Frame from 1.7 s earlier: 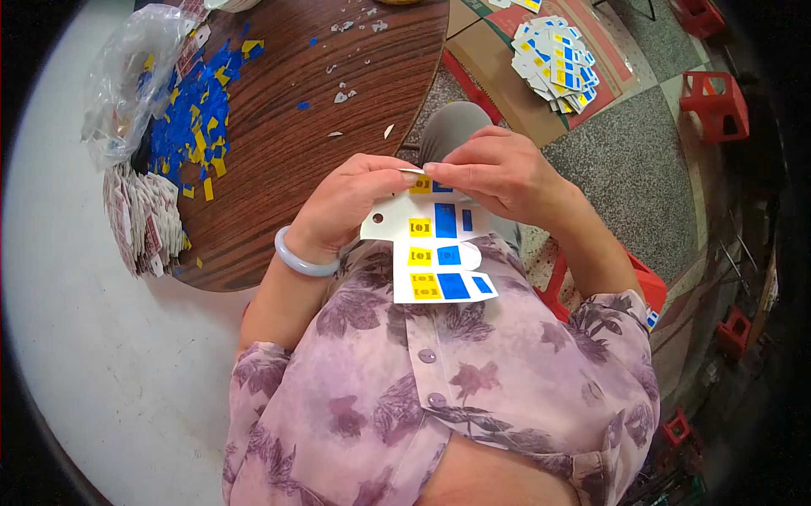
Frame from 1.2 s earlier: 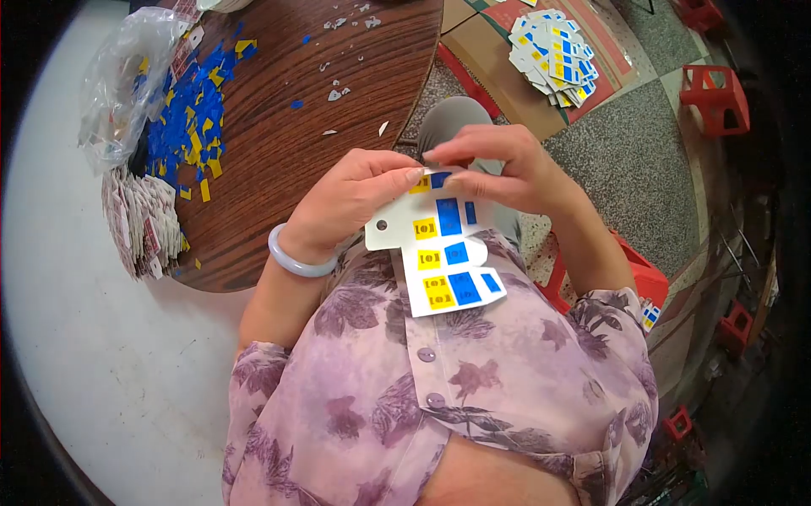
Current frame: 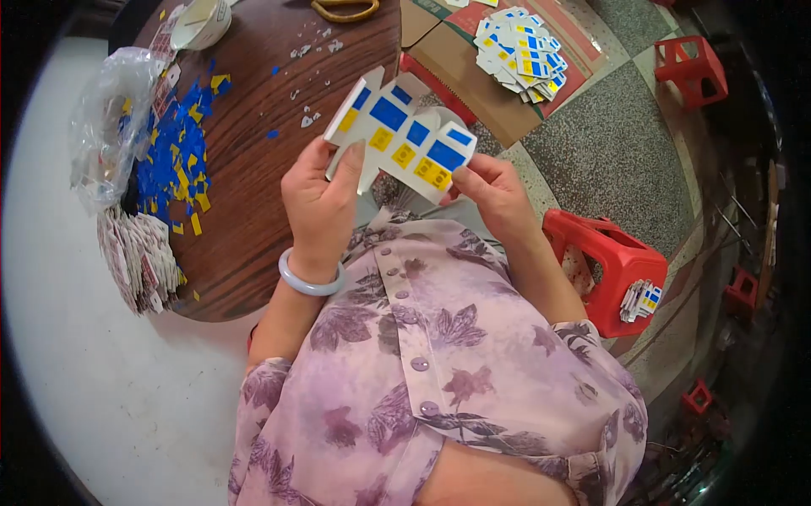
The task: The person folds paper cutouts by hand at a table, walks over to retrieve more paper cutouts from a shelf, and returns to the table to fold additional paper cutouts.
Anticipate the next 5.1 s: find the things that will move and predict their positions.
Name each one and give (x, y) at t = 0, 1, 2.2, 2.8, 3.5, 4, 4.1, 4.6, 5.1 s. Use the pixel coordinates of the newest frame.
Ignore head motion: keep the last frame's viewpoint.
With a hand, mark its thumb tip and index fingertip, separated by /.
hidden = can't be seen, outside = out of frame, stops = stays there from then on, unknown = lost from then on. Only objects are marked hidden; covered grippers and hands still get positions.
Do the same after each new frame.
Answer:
blue and yellow paper cutout with hang hole: (399, 139) (466, 150) (527, 162) (632, 192) (645, 302) (645, 295) stops
red plastic stool: (613, 269) (613, 269) (613, 269) (613, 269) (613, 269) (624, 276) (622, 273) (607, 226) (600, 204)
left hand: (361, 147)/(364, 134) (451, 168)/(457, 154) (510, 155)/(511, 158) (559, 192)/(558, 186) (546, 195)/(542, 192) (540, 199)/(537, 196) (540, 200)/(538, 198) (552, 199)/(547, 196) (599, 206)/(592, 184)
right hand: (455, 172)/(437, 172) (527, 155)/(521, 126) (578, 168)/(574, 146) (628, 220)/(630, 212) (641, 315)/(641, 321) (620, 323)/(614, 320) (619, 318)/(614, 315) (619, 272)/(617, 268) (618, 246)/(620, 248)

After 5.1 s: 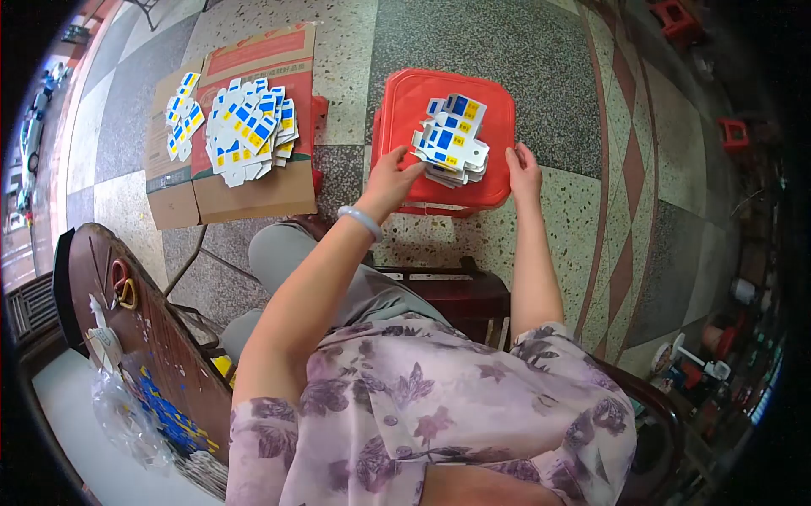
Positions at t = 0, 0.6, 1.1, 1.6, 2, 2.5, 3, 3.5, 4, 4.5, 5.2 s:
blue and yellow paper cutout with red printed side: (256, 129) (256, 129) (256, 129) (254, 123) (249, 124) (239, 173) (282, 232) (277, 229) (280, 231) (277, 239) (285, 251)
red plastic stool: (446, 139) (421, 140) stops
left hand: (421, 165)/(402, 148) (432, 158)/(414, 135) (408, 166)/(389, 141) (285, 254)/(277, 242) (268, 271)/(264, 259) (232, 256)/(259, 240) (245, 265)/(249, 248) (249, 265)/(249, 259) (253, 265)/(253, 259) (248, 265)/(250, 256) (255, 282)/(240, 264)
right hand: (507, 149)/(516, 144) (480, 153)/(483, 140) (477, 125)/(481, 115) (244, 119)/(250, 96) (236, 113)/(241, 97) (243, 166)/(237, 159) (286, 215)/(267, 214) (301, 199)/(293, 198) (294, 211)/(290, 207) (287, 214)/(282, 210) (273, 222)/(267, 228)

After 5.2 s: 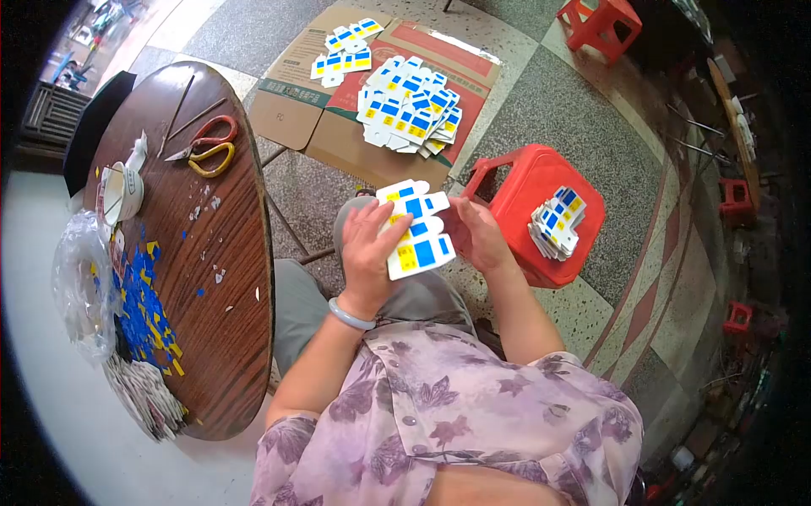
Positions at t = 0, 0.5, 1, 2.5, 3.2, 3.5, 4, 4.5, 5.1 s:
blue and yellow paper cutout with red printed side: (416, 229) (422, 220) (408, 243) (240, 370) (241, 372) (243, 373) (245, 374) (245, 378) (239, 390)
left hand: (399, 239)/(407, 215) (364, 229)/(356, 203) (376, 232)/(381, 228) (215, 367)/(219, 357) (202, 350)/(202, 344) (207, 351)/(203, 348) (218, 366)/(210, 353) (209, 361)/(204, 355) (213, 363)/(220, 363)
right hand: (456, 201)/(434, 201) (439, 210)/(432, 205) (425, 231)/(416, 224) (208, 330)/(207, 329) (215, 333)/(207, 334) (221, 339)/(217, 336) (235, 348)/(229, 341) (227, 338)/(220, 328) (221, 355)/(201, 355)

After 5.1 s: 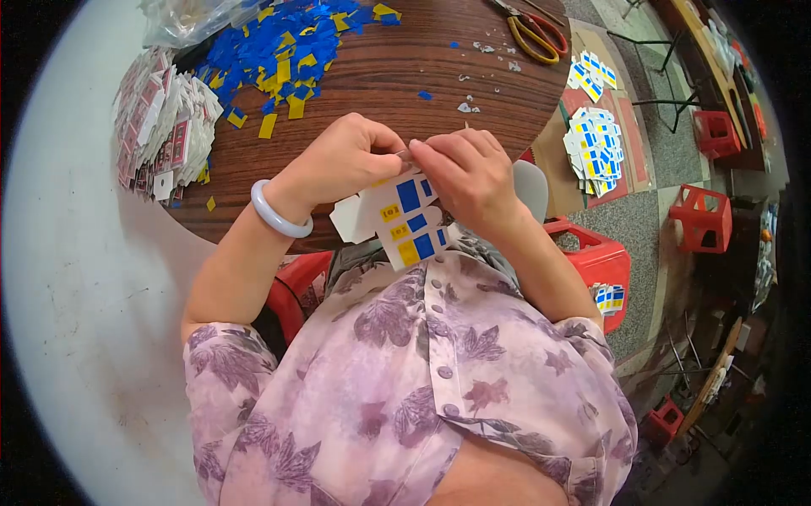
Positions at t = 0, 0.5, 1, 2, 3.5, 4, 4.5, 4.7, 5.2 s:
blue and yellow paper cutout with red printed side: (403, 215) (397, 224) (403, 216) (462, 182) (460, 190) (468, 193) (458, 181) (453, 184) (452, 145)
left hand: (404, 164)/(403, 171) (402, 168)/(398, 179) (415, 170)/(406, 169) (438, 157)/(438, 155) (435, 157)/(440, 154) (446, 160)/(450, 154) (426, 150)/(434, 141) (426, 158)/(435, 147) (415, 151)/(420, 142)
right hand: (430, 168)/(419, 146) (428, 174)/(417, 152) (431, 163)/(427, 165) (456, 156)/(466, 150) (463, 152)/(460, 138) (477, 162)/(476, 154) (471, 150)/(462, 116) (468, 165)/(453, 132) (438, 158)/(438, 146)

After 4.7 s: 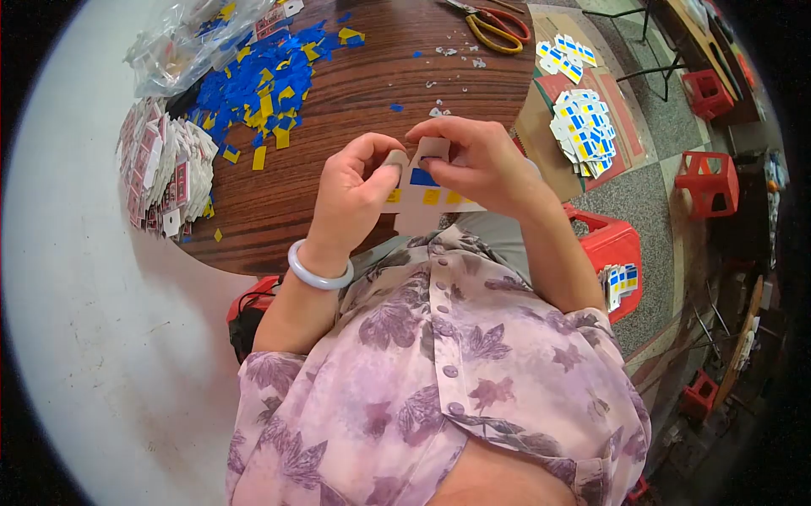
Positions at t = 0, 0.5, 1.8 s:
blue and yellow paper cutout with red printed side: (427, 186) (420, 150) (431, 133)
left hand: (397, 166)/(404, 154) (388, 162)/(392, 152) (376, 142)/(380, 136)
right hand: (438, 166)/(419, 138) (406, 164)/(404, 153) (592, 220)/(595, 201)

